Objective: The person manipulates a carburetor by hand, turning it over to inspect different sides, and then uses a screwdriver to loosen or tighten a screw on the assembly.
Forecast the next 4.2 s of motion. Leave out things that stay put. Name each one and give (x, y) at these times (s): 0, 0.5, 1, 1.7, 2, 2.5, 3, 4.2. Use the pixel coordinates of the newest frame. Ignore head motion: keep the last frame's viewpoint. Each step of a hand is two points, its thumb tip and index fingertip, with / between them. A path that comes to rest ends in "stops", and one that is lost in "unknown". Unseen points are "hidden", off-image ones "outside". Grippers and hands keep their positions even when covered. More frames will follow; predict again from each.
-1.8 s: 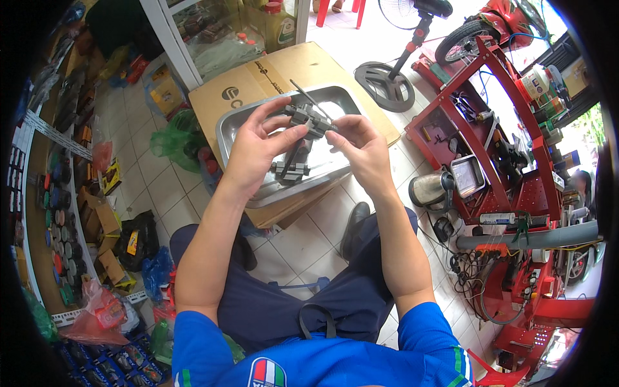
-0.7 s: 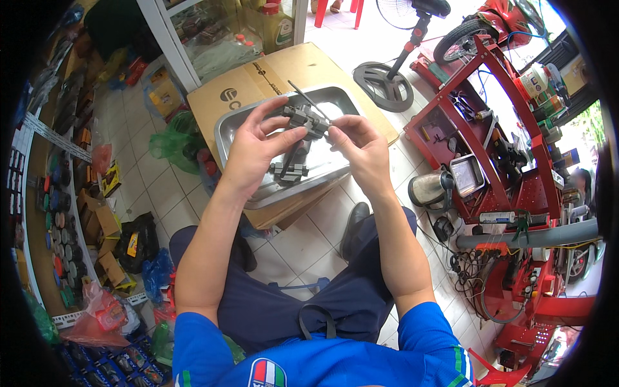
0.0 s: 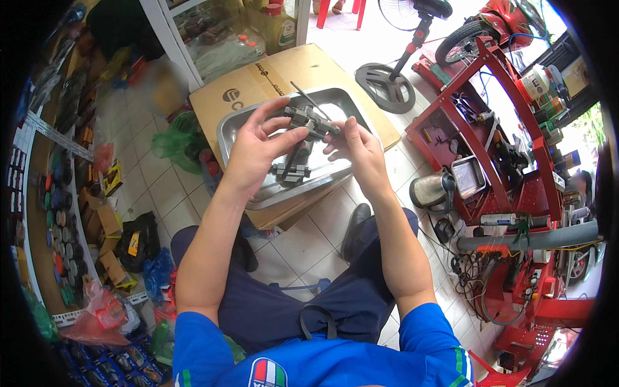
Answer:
left hand: (299, 131)/(288, 103) (303, 131)/(289, 103) (299, 130)/(289, 104) (298, 120)/(300, 113) (288, 120)/(290, 106) (291, 117)/(290, 108) (291, 117)/(294, 113) (290, 119)/(294, 114)
right hand: (339, 124)/(329, 126) (337, 128)/(333, 125) (331, 135)/(333, 127) (324, 137)/(319, 130) (323, 136)/(315, 133) (321, 138)/(317, 136) stops

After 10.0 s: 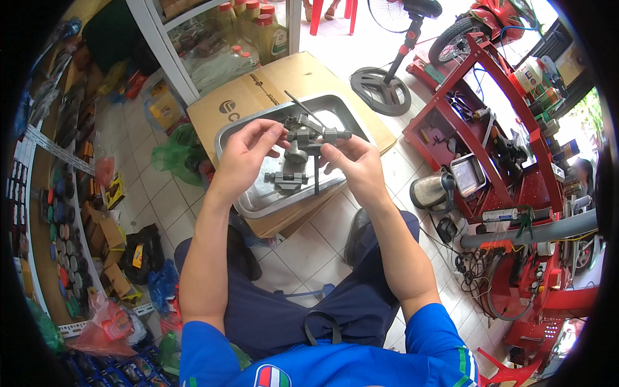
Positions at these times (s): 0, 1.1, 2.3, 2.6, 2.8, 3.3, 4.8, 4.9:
left hand: (284, 134)/(287, 126) (280, 128)/(287, 136) (281, 125)/(289, 131) (285, 129)/(291, 140) (280, 127)/(288, 139) (284, 130)/(290, 140) (277, 121)/(283, 142) (282, 122)/(287, 132)

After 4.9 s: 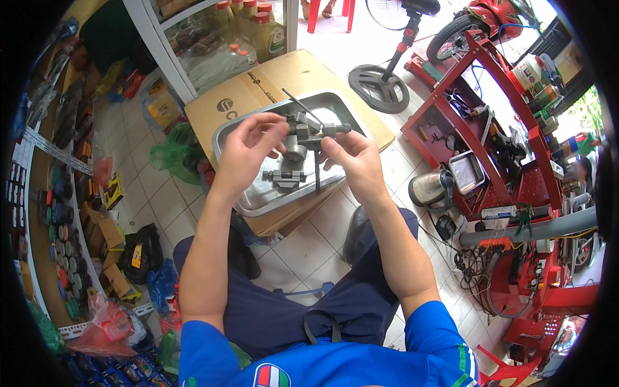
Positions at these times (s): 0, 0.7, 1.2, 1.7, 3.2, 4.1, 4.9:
left hand: (278, 120)/(283, 129) (275, 121)/(278, 137) (279, 122)/(283, 150) (273, 115)/(289, 139) (287, 132)/(291, 133) (281, 131)/(284, 134) (268, 123)/(275, 138)

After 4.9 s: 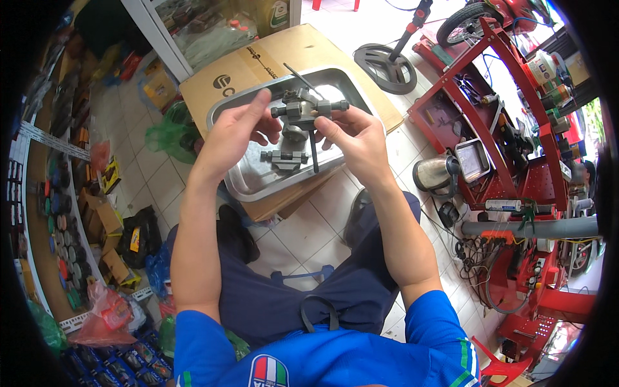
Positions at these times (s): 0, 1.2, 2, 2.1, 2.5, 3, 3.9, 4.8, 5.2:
left hand: (269, 100)/(276, 116) (283, 109)/(284, 120) (283, 107)/(287, 112) (283, 108)/(284, 107) (283, 105)/(288, 117) (279, 105)/(283, 111) (284, 108)/(288, 106) (286, 117)/(288, 104) (278, 103)/(283, 99)

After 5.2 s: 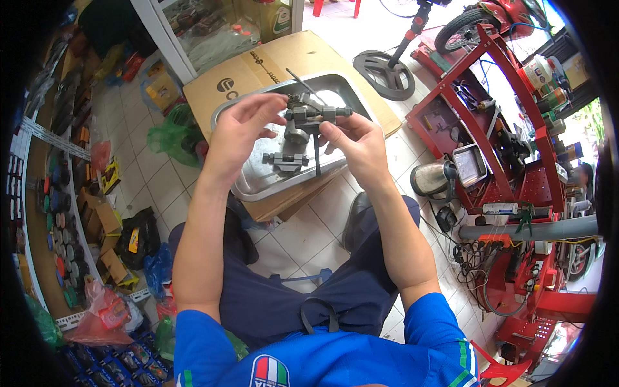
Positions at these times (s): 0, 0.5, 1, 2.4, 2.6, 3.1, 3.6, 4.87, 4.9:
metal clamp tool with side bolts and rod handle: (314, 117) (310, 118) (301, 116) (301, 116) (303, 118) (305, 118) (305, 117) (312, 123) (313, 126)
left hand: (280, 106)/(284, 103) (293, 111)/(300, 108) (300, 124)/(300, 110) (301, 125)/(298, 108) (303, 126)/(300, 110) (306, 127)/(302, 111) (305, 127)/(303, 113) (310, 132)/(308, 117) (309, 134)/(308, 118)
right hand: (321, 126)/(318, 124) (324, 123)/(319, 114) (337, 116)/(331, 107) (336, 114)/(333, 109) (335, 115)/(329, 115) (338, 111)/(333, 117) (343, 108)/(332, 114) (340, 112)/(329, 135) (341, 113)/(330, 137)

